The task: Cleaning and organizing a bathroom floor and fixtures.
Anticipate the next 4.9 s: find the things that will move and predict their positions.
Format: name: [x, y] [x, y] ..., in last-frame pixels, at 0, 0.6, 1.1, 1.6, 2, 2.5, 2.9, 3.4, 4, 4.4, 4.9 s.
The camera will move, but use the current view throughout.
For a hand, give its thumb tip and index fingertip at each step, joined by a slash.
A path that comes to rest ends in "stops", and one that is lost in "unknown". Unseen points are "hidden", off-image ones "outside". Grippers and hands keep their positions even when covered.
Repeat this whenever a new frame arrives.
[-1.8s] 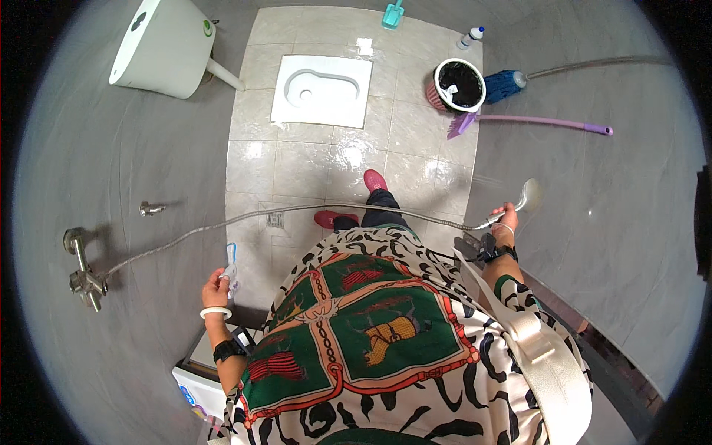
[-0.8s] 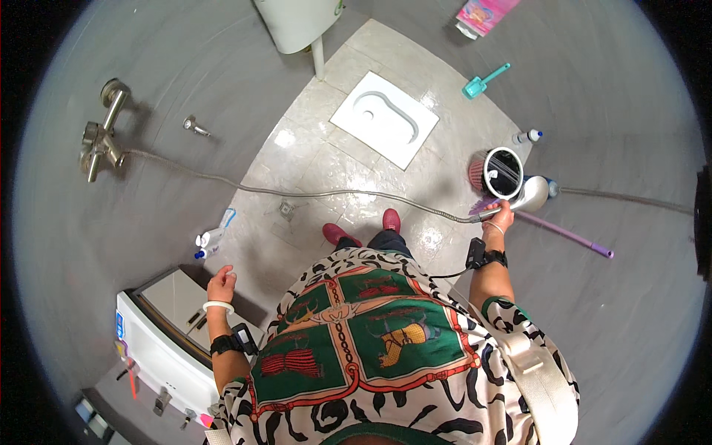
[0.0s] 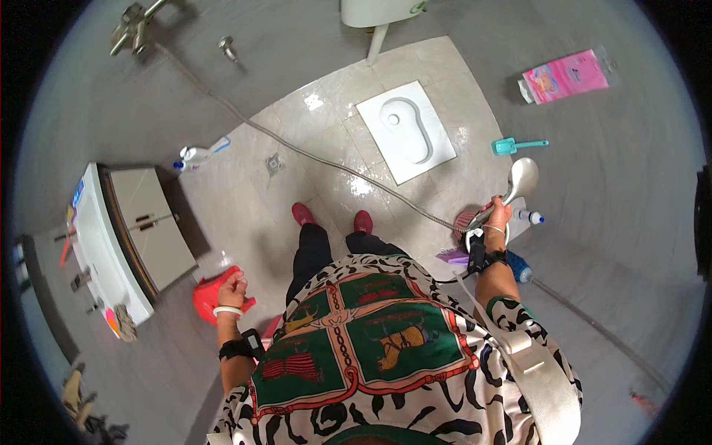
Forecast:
silver handheld shower head: [521, 180] [450, 137] [364, 228] [418, 312] [465, 307] [442, 309] [428, 338] [410, 332] [370, 322] [333, 353] [224, 379]
left hand: [241, 280]/[240, 274] [295, 333]/[290, 327] [367, 358]/[361, 353] [449, 338]/[444, 338] [494, 321]/[490, 321] [507, 312]/[502, 313] [509, 309]/[505, 310] [508, 310]/[503, 311] [484, 320]/[479, 319] [446, 340]/[442, 336] [334, 370]/[332, 365]
right hand: [494, 197]/[495, 197] [454, 175]/[455, 171] [401, 218]/[399, 214] [421, 282]/[415, 286] [454, 281]/[449, 283] [432, 283]/[428, 286] [419, 314]/[416, 317] [406, 304]/[402, 307] [373, 291]/[369, 290] [337, 324]/[334, 326] [250, 368]/[248, 370]

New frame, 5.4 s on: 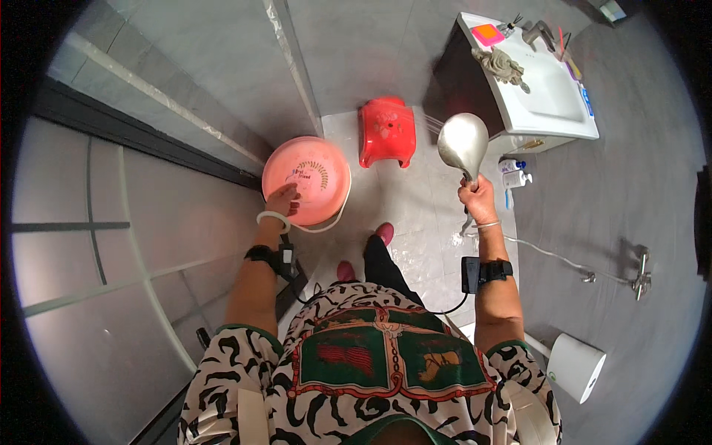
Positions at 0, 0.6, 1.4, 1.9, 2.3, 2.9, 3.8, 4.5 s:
silver handheld shower head: [464, 145] [477, 98] [459, 72] [453, 58] [441, 77] [431, 107] [452, 193] [462, 210]
red bucket with pink lid: [307, 182] [307, 182] [307, 182] [307, 182] [307, 182] [307, 182] [310, 180] [322, 182]
left hand: [293, 187]/[296, 186] [288, 163]/[285, 159] outside outside outside outside [293, 217]/[289, 224] [320, 224]/[316, 223]
right hand: [462, 189]/[463, 187] [479, 135]/[481, 133] [463, 109]/[464, 105] [458, 95]/[458, 91] [448, 112]/[449, 108] [434, 146]/[434, 141] [449, 219]/[450, 217] [451, 231]/[454, 230]

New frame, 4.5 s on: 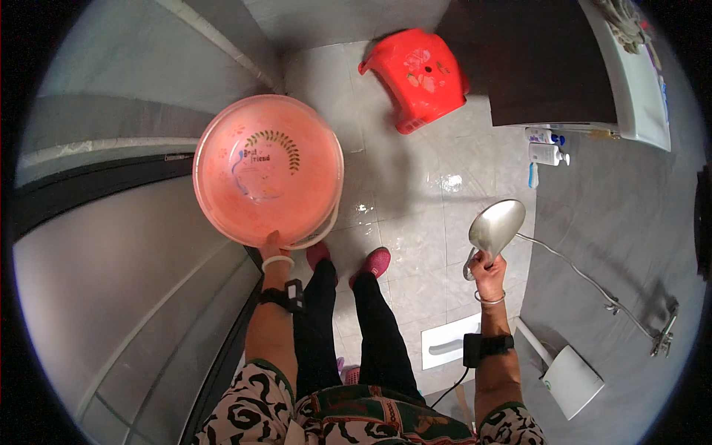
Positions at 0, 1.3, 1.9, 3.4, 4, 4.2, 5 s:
silver handheld shower head: [495, 228] [482, 208] [518, 275] [502, 396] outside outside outside
red bucket with pink lid: [268, 171] [334, 70] stops
dark-framed frosted glass door: [139, 311] [139, 311] [139, 311] [95, 324] [87, 339] [84, 336] [98, 344]
left hand: [276, 230]/[272, 225] [284, 270]/[281, 262] [241, 356]/[240, 353] [192, 410]/[171, 397] [206, 422]/[175, 407] [206, 421]/[177, 404] [210, 421]/[180, 401]
right hand: [473, 259]/[478, 261] [502, 248]/[506, 244] [516, 309]/[520, 306] [477, 410]/[480, 406] [469, 437]/[475, 439] [474, 440]/[480, 443] outside

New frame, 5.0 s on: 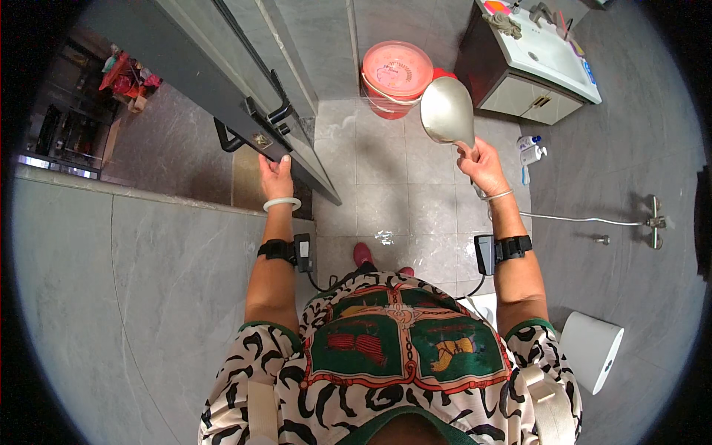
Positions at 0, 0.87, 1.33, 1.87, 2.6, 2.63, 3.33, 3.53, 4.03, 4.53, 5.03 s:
silver handheld shower head: [448, 113] [445, 137] [444, 143] [459, 132] [467, 176] [465, 177] [484, 211] [499, 219] [537, 240] [534, 235] [548, 238]
dark-framed frosted glass door: [245, 95] [248, 90] [255, 95] [255, 95] [255, 95] [255, 95] [250, 100] [249, 97] [247, 94] [298, 62] [318, 37]
left hand: [286, 158]/[264, 153] [288, 156]/[267, 153] [297, 181]/[291, 173] [287, 235]/[285, 231] [291, 236]/[290, 231] [291, 235]/[291, 231] [291, 167]/[285, 160] [296, 167]/[284, 158] [298, 166]/[288, 154] [344, 145]/[334, 132] [318, 167]/[317, 162]
right hand: [460, 160]/[459, 151] [466, 180]/[468, 176] [465, 184]/[467, 179] [473, 174]/[474, 170] [480, 215]/[480, 208] [479, 217]/[478, 210] [495, 244]/[495, 241] [505, 254]/[504, 249] [524, 271]/[523, 269] [525, 265]/[527, 263] [530, 265]/[533, 264]

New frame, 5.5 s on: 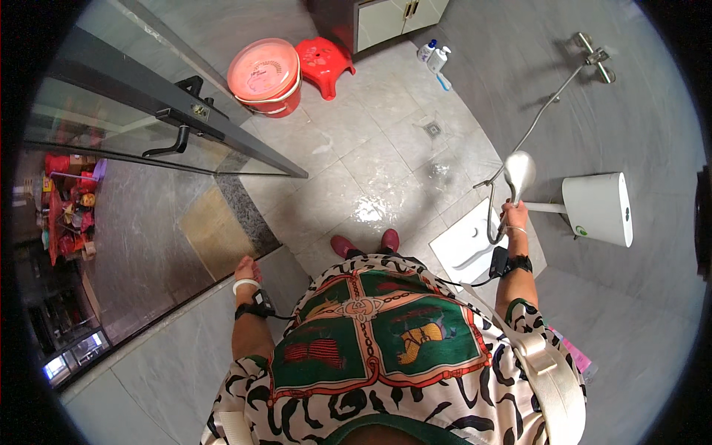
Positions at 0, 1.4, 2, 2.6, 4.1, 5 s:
silver handheld shower head: [518, 176] [540, 229] [524, 254] [471, 230] [328, 342] [303, 345]
dark-framed frosted glass door: [161, 125] [161, 125] [161, 125] [161, 125] [208, 90] [127, 117]
left hand: [250, 258]/[250, 255] [271, 251]/[267, 247] [273, 232]/[271, 227] [251, 181]/[253, 176] [254, 122]/[258, 122] [224, 139]/[229, 139]
right hand: [505, 204]/[507, 202] [519, 246]/[519, 244] [500, 264]/[503, 262] [455, 254]/[456, 255] [344, 326]/[344, 320] [315, 322]/[313, 318]

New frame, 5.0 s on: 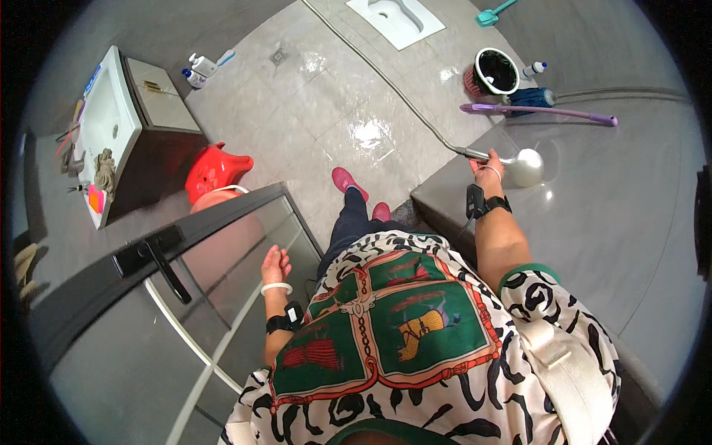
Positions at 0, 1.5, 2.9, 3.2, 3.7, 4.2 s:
silver handheld shower head: [520, 167] [467, 194] [349, 226] [353, 259] [357, 268] [399, 226]
left hand: [276, 250]/[277, 246] [310, 311]/[308, 304] [338, 339]/[336, 335] [356, 342]/[351, 338] stops
right hand: [492, 149]/[487, 153] [438, 185]/[431, 191] [377, 204]/[372, 202] [372, 232]/[365, 229] [374, 239]/[367, 237] [412, 200]/[407, 198]

